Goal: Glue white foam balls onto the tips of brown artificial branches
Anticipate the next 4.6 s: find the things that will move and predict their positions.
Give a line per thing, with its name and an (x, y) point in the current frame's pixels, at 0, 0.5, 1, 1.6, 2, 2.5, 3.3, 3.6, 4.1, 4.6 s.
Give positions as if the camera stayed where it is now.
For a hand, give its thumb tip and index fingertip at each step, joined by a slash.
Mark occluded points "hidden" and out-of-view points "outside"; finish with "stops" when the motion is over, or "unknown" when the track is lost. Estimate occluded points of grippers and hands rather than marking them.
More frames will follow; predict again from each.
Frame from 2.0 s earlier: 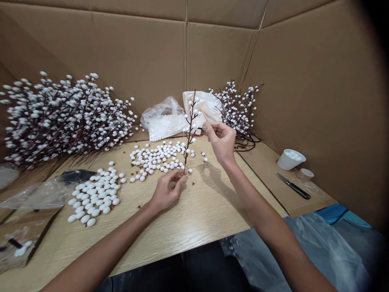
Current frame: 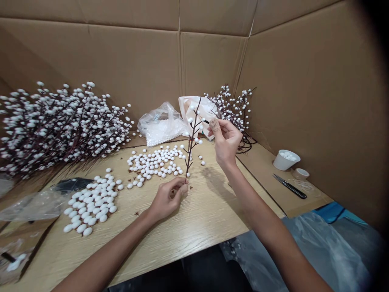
brown artificial branch: (192, 140) (193, 139) (203, 144) (208, 149) stops
short black glue stick: (207, 122) (208, 122) (243, 114) (248, 110) stops
right hand: (212, 121)/(211, 123) (213, 120)/(212, 123) (251, 106)/(245, 109) (255, 102)/(248, 109) (255, 102)/(248, 110) (254, 102)/(248, 110) (254, 102)/(246, 110) stops

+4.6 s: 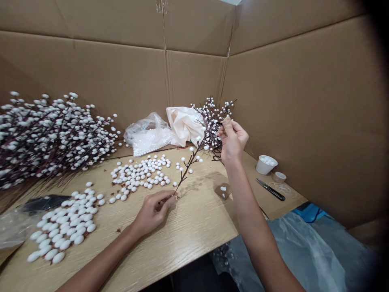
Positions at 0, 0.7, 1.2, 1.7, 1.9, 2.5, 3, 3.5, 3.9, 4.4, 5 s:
brown artificial branch: (191, 159) (190, 153) (189, 154) (188, 149) (187, 149) (178, 147) (164, 149) (159, 142) (142, 140) (125, 47) (88, 35)
short black glue stick: (221, 123) (224, 120) (227, 156) (236, 186) (232, 196) (231, 198) (228, 203) (224, 209) stops
left hand: (171, 200)/(177, 195) (173, 198)/(178, 196) (171, 197)/(175, 193) (174, 196)/(176, 191) (174, 195)/(176, 190) (174, 194)/(175, 189) (170, 193)/(171, 190) (162, 190)/(166, 193) (152, 172)/(153, 178) (141, 128)/(146, 134) (118, 113)/(124, 121)
right hand: (227, 116)/(223, 124) (229, 116)/(229, 118) (231, 152)/(231, 151) (237, 185)/(236, 186) (235, 193)/(232, 194) (235, 194)/(231, 195) (192, 191)/(190, 186) (158, 177)/(158, 180) (142, 182)/(145, 185) (134, 149)/(132, 149) (175, 190)/(169, 192)

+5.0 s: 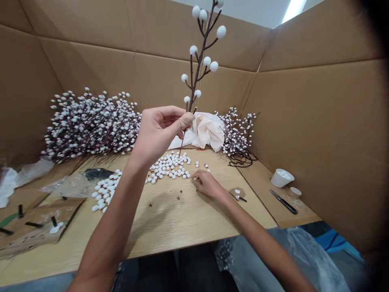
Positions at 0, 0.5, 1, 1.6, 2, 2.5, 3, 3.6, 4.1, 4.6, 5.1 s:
brown artificial branch: (196, 75) (194, 51) (193, 42) (199, 60) (205, 70) (206, 75) (205, 69) (203, 69) (206, 70) (180, 61) (166, 54)
white foam ball: (195, 178) (193, 175) (196, 127) (203, 107) (202, 110) (200, 112) (199, 111) (199, 112) (199, 112) (190, 103) (175, 95)
left hand: (196, 117)/(194, 121) (194, 115)/(192, 120) (193, 117)/(191, 118) (200, 119)/(193, 122) (199, 123)/(195, 125) (195, 124)/(198, 122) (195, 119)/(199, 120) (197, 118)/(197, 123) (196, 118)/(199, 122) (193, 109)/(193, 115) (173, 103)/(181, 105)
right hand: (196, 182)/(190, 182) (196, 180)/(190, 175) (198, 125)/(194, 122) (208, 100)/(204, 106) (206, 107)/(205, 108) (202, 110)/(203, 111) (200, 111)/(201, 109) (199, 112)/(199, 110) (198, 113)/(198, 109) (201, 113)/(193, 108) (170, 140)/(173, 141)

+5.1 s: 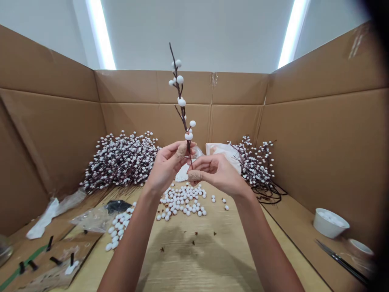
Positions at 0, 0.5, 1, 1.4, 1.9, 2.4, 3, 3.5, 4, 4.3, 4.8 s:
brown artificial branch: (183, 114) (160, 127) (149, 129) (153, 130) (160, 135) (170, 134) (201, 145) (203, 148) (201, 149) stops
white foam ball: (190, 136) (162, 154) (155, 157) (156, 159) (159, 164) hidden hidden hidden hidden hidden hidden
white foam ball: hidden hidden hidden hidden (171, 215) (181, 179) (214, 149) (213, 153) (209, 152) (207, 153) (205, 154)
left hand: (189, 146)/(195, 146) (161, 135)/(163, 135) (158, 136)/(160, 136) (161, 133)/(163, 139) (167, 138)/(168, 145) (176, 146)/(176, 153) (207, 160)/(203, 164) (208, 161)/(207, 160) (210, 161)/(208, 159) (210, 161)/(206, 160) (209, 159)/(204, 162)
right hand: (186, 177)/(189, 177) (175, 185)/(175, 187) (169, 186)/(170, 188) (164, 189)/(170, 190) (172, 219)/(168, 216) (180, 178)/(183, 175) (216, 150)/(214, 147) (217, 155)/(213, 150) (212, 153)/(210, 150) (210, 153)/(208, 150) (208, 154)/(205, 151)

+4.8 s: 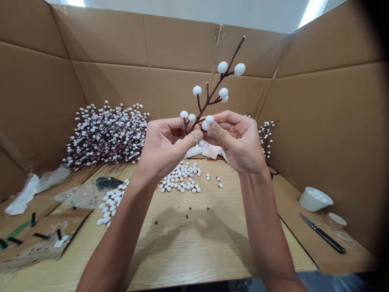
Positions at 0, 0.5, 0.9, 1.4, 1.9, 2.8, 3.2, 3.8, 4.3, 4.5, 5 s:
brown artificial branch: (198, 120) (198, 115) (206, 121) (239, 121) (243, 121) (245, 123) (236, 130) (230, 136) (233, 135) stops
white foam ball: hidden hidden hidden (201, 192) (198, 191) hidden (234, 103) (228, 114) (227, 118) (230, 117) (234, 116)
left hand: (211, 133)/(204, 137) (210, 129)/(206, 134) (209, 132)/(202, 144) (211, 137)/(201, 131) (199, 194)/(200, 192) (208, 109)/(199, 102) (209, 114)/(204, 105) (211, 122)/(201, 115) (212, 120)/(205, 118) (213, 119)/(206, 116) (215, 122)/(207, 119)
right hand: (210, 125)/(206, 123) (228, 111)/(211, 107) (216, 108)/(210, 108) (250, 96)/(234, 93) (248, 99)/(235, 109) (239, 116)/(231, 115) (225, 122)/(230, 134) (218, 128)/(216, 137) (219, 129)/(218, 132) stops

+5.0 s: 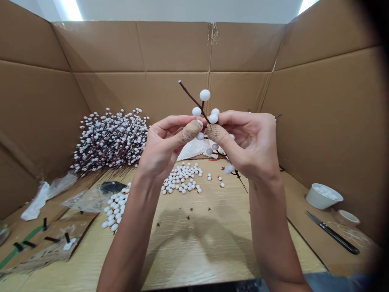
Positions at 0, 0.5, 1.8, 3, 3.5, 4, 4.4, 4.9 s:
brown artificial branch: (218, 137) (181, 140) (158, 164) (167, 181) (166, 187) (164, 188) (165, 190) (162, 193)
white foam ball: hidden hidden (182, 187) (206, 127) (203, 134) (204, 136) (204, 135) (201, 134)
left hand: (200, 125)/(193, 123) (170, 107)/(172, 105) (159, 115)/(167, 121) (198, 145)/(194, 152) (199, 149)/(196, 156) (198, 149)/(203, 150) (197, 145)/(205, 153) (197, 143)/(205, 152)
right hand: (203, 130)/(203, 134) (175, 136)/(176, 139) (186, 193)/(184, 192) (209, 124)/(208, 127) (205, 136)/(211, 134) (207, 136)/(211, 138) (207, 135)/(211, 135) (203, 135)/(209, 136)

